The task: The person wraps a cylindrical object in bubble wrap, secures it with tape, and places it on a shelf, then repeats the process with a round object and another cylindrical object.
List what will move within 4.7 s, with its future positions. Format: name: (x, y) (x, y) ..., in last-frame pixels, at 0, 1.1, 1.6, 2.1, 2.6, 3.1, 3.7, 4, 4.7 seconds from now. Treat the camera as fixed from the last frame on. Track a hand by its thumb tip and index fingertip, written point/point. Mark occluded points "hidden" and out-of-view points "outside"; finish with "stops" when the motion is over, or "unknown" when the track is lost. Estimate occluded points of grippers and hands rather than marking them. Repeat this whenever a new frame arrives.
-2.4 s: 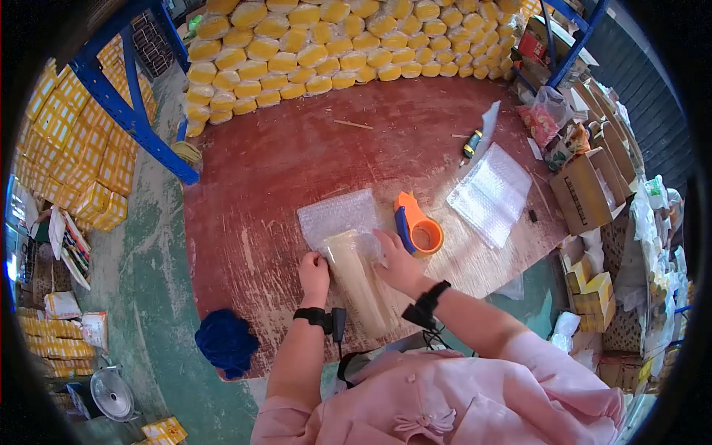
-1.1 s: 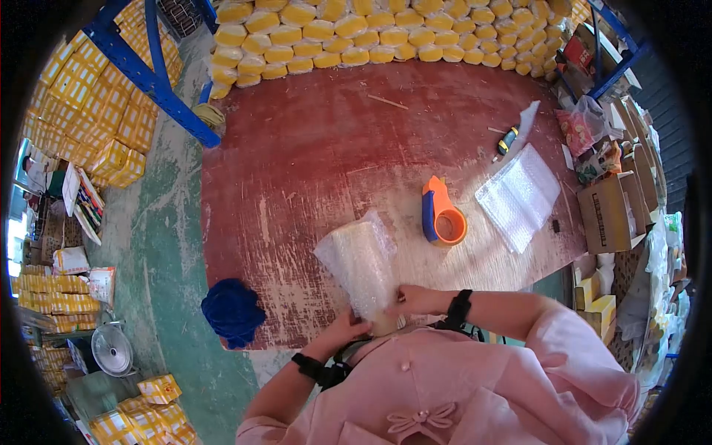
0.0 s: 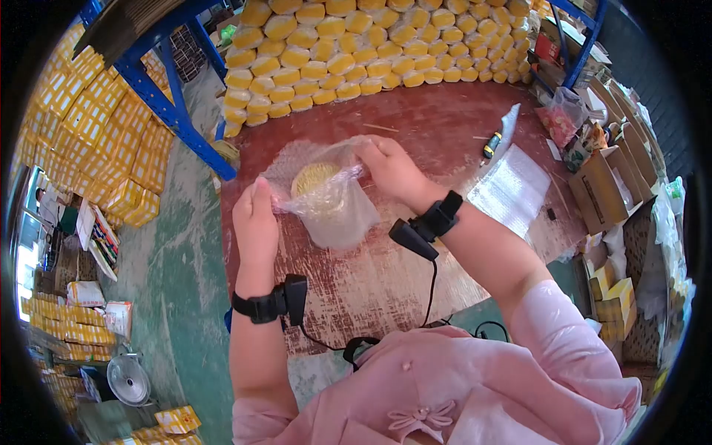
beige cylindrical package: (323, 195) (360, 234) (364, 235) (360, 236) (365, 261) (363, 258) (364, 258) (365, 261) (370, 253)
clear bubble wrap bag: (326, 198) (366, 237) (369, 239) (366, 239) (368, 262) (367, 259) (368, 259) (369, 263) (377, 251)
left hand: (268, 186)/(282, 198) (362, 238)/(369, 219) (351, 208)/(351, 206) (325, 239)/(328, 237) (334, 255)/(333, 251) (339, 251)/(340, 239) (331, 266)/(332, 264) (329, 288)/(330, 287) (373, 277)/(387, 247)
right hand: (361, 149)/(353, 166) (379, 224)/(381, 224) (392, 245)/(395, 236) (399, 233)/(399, 232) (398, 257)/(399, 248) (398, 252)/(393, 240) (405, 272)/(402, 269) (416, 285)/(409, 282) (429, 229)/(439, 224)

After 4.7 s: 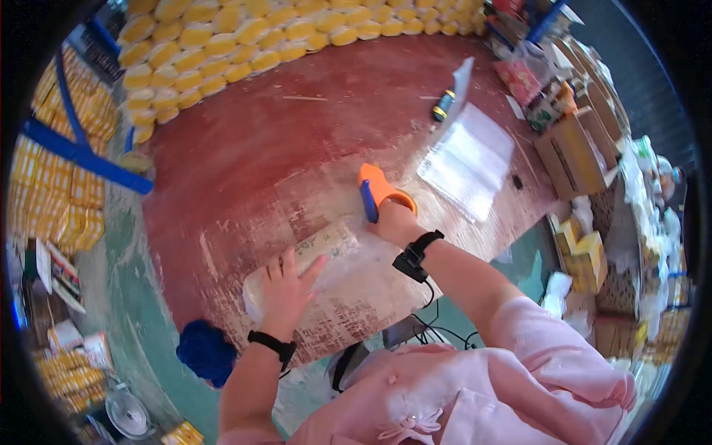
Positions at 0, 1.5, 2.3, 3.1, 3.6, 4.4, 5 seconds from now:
beige cylindrical package: (303, 267) (294, 264) (319, 266) (298, 277) (286, 280) (287, 284) (291, 264)
clear bubble wrap bag: (311, 263) (305, 262) (339, 259) (318, 272) (300, 276) (299, 281) (304, 260)
orange and blue tape dispenser: (384, 194) (331, 304) (326, 305) (337, 307) (343, 301) (341, 299) (338, 309)
left hand: (312, 292)/(321, 258) (287, 299)/(299, 266) (293, 296)/(301, 272) (302, 298)/(313, 279) (293, 296)/(292, 282) (289, 298)/(293, 269) (283, 285)/(289, 245)
right hand: (372, 223)/(384, 213) (332, 326)/(334, 314) (331, 323)/(333, 315) (338, 330)/(336, 322) (344, 321)/(341, 316) (344, 315)/(342, 310) (340, 323)/(339, 318)

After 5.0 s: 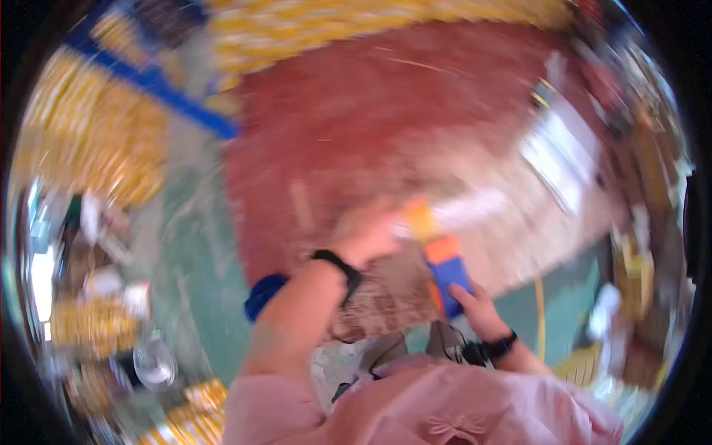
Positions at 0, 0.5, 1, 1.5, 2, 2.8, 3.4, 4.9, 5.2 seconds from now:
beige cylindrical package: (414, 220) (416, 205) (414, 183) (412, 167) (405, 187) (409, 209) (418, 207) (404, 213) (418, 209)
clear bubble wrap bag: (428, 217) (430, 202) (427, 180) (422, 165) (414, 183) (415, 205) (424, 203) (410, 212) (424, 207)
orange and blue tape dispenser: (447, 275) (435, 263) (429, 238) (432, 236) (444, 271) (441, 271) (441, 269) (510, 243) (515, 210)
left hand: (399, 241)/(416, 199) (398, 227)/(413, 180) (398, 213)/(416, 164) (388, 189)/(423, 156) (388, 204)/(404, 160) (394, 232)/(403, 178) (423, 227)/(413, 176) (420, 225)/(445, 199) (455, 226)/(458, 172)
right hand: (452, 288)/(446, 285) (441, 272)/(439, 279) (433, 250)/(429, 255) (434, 237)/(434, 251) (447, 274)/(446, 283) (447, 275)/(445, 285) (445, 271)/(447, 283) (505, 259)/(518, 262) (510, 231)/(524, 228)

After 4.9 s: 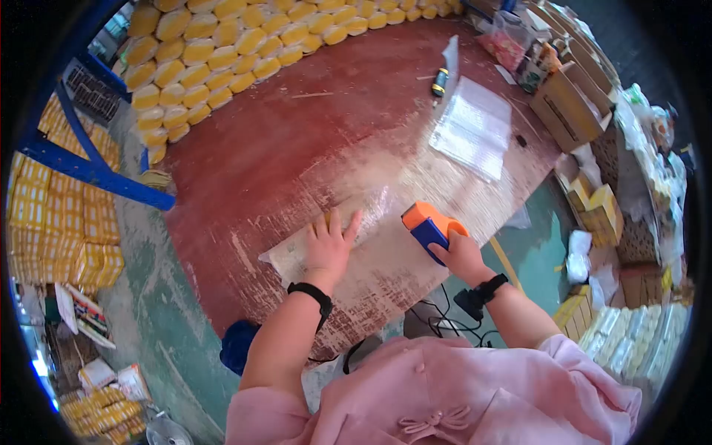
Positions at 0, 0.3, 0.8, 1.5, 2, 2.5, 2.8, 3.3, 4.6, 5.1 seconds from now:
beige cylindrical package: (323, 236) (333, 229) (338, 236) (340, 239) (338, 234) (375, 221) (387, 222) (361, 245) (384, 192) (390, 204)
clear bubble wrap bag: (328, 234) (339, 225) (345, 233) (338, 234) (338, 231) (375, 221) (387, 222) (361, 245) (384, 192) (390, 204)
orange and blue tape dispenser: (433, 230) (430, 199) (446, 188) (446, 188) (446, 188) (441, 186) (441, 181) (471, 199) (435, 245) (412, 251)
left hand: (342, 242)/(355, 213) (374, 233)/(361, 184) (386, 239)/(376, 198) (330, 240)/(320, 218) (336, 229)/(320, 193) (389, 252)/(370, 213) (400, 255)/(386, 207) (412, 260)/(407, 231) (403, 195)/(387, 168) (396, 197)/(399, 166)
right hand: (431, 247)/(447, 245) (429, 220)/(443, 212) (399, 239)/(389, 234) (353, 226)/(345, 213) (335, 220)/(331, 200) (439, 195)/(447, 183) (456, 194)/(462, 193) (474, 158)/(465, 179) (466, 232)/(443, 238) (444, 235)/(431, 238)

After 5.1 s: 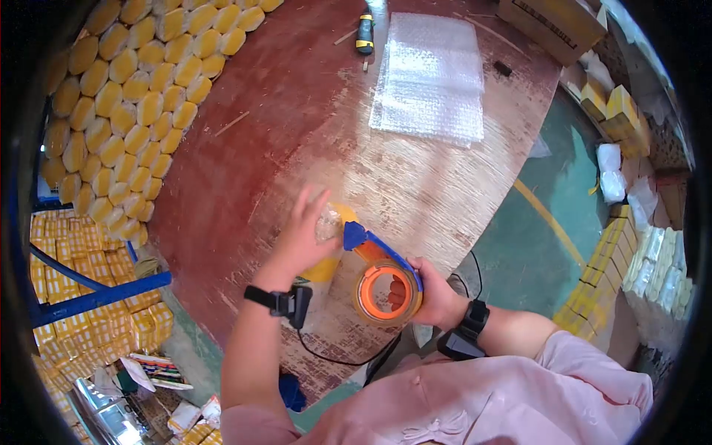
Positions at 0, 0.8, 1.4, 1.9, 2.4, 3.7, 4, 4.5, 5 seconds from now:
beige cylindrical package: (325, 245) (322, 269) (314, 273) (318, 276) (324, 281) (325, 291) (340, 311) (311, 309) (301, 299)
clear bubble wrap bag: (325, 245) (322, 269) (314, 273) (318, 276) (324, 281) (325, 291) (340, 311) (311, 309) (301, 299)
orange and blue tape dispenser: (383, 274) (341, 327) (334, 352) (327, 364) (335, 364) (337, 380) (343, 374) (362, 358) (358, 361)
left hand: (332, 230)/(322, 191) (334, 245)/(320, 203) (304, 299)/(284, 266) (315, 300)/(301, 279) (311, 310)/(341, 315) (322, 283)/(308, 265) (325, 335)/(355, 328) (325, 320)/(328, 295) (319, 318)/(328, 282)
right hand: (406, 259)/(388, 271) (358, 321)/(342, 321) (348, 348)/(332, 345) (338, 361)/(323, 360) (345, 357)/(327, 355) (347, 373)/(330, 372) (352, 366)/(333, 366) (373, 347)/(356, 347) (367, 350)/(352, 354)

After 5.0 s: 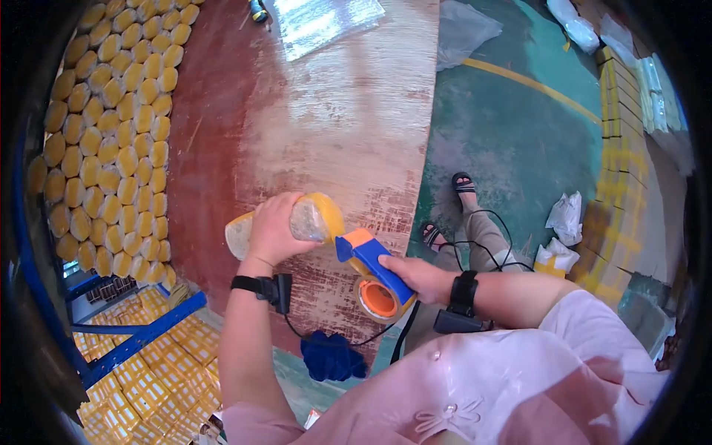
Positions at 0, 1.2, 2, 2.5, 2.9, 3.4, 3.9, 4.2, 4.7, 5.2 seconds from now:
beige cylindrical package: (285, 226) (279, 247) (281, 255) (278, 251) (253, 252) (270, 236) (243, 260) (196, 259) (75, 110) hidden
clear bubble wrap bag: (285, 226) (279, 247) (281, 255) (278, 251) (253, 252) (270, 236) (243, 260) (196, 259) (75, 110) hidden
orange and blue tape dispenser: (376, 274) (380, 284) (411, 256) (309, 118) stops
left hand: (314, 242)/(303, 196) (303, 268)/(311, 222) (294, 274)/(268, 245) (337, 217)/(322, 198) (305, 278)/(296, 282) (274, 286)/(283, 272) (227, 304)/(223, 273) (180, 322)/(176, 300) (276, 218)/(252, 221) (273, 210)/(255, 214)
right hand: (381, 257)/(371, 273) (370, 274)/(382, 286) (406, 251)/(420, 248) (328, 140)/(328, 113) (293, 208)/(260, 197) (271, 223)/(267, 221) (221, 202)/(243, 217) (201, 188)/(228, 211) unknown

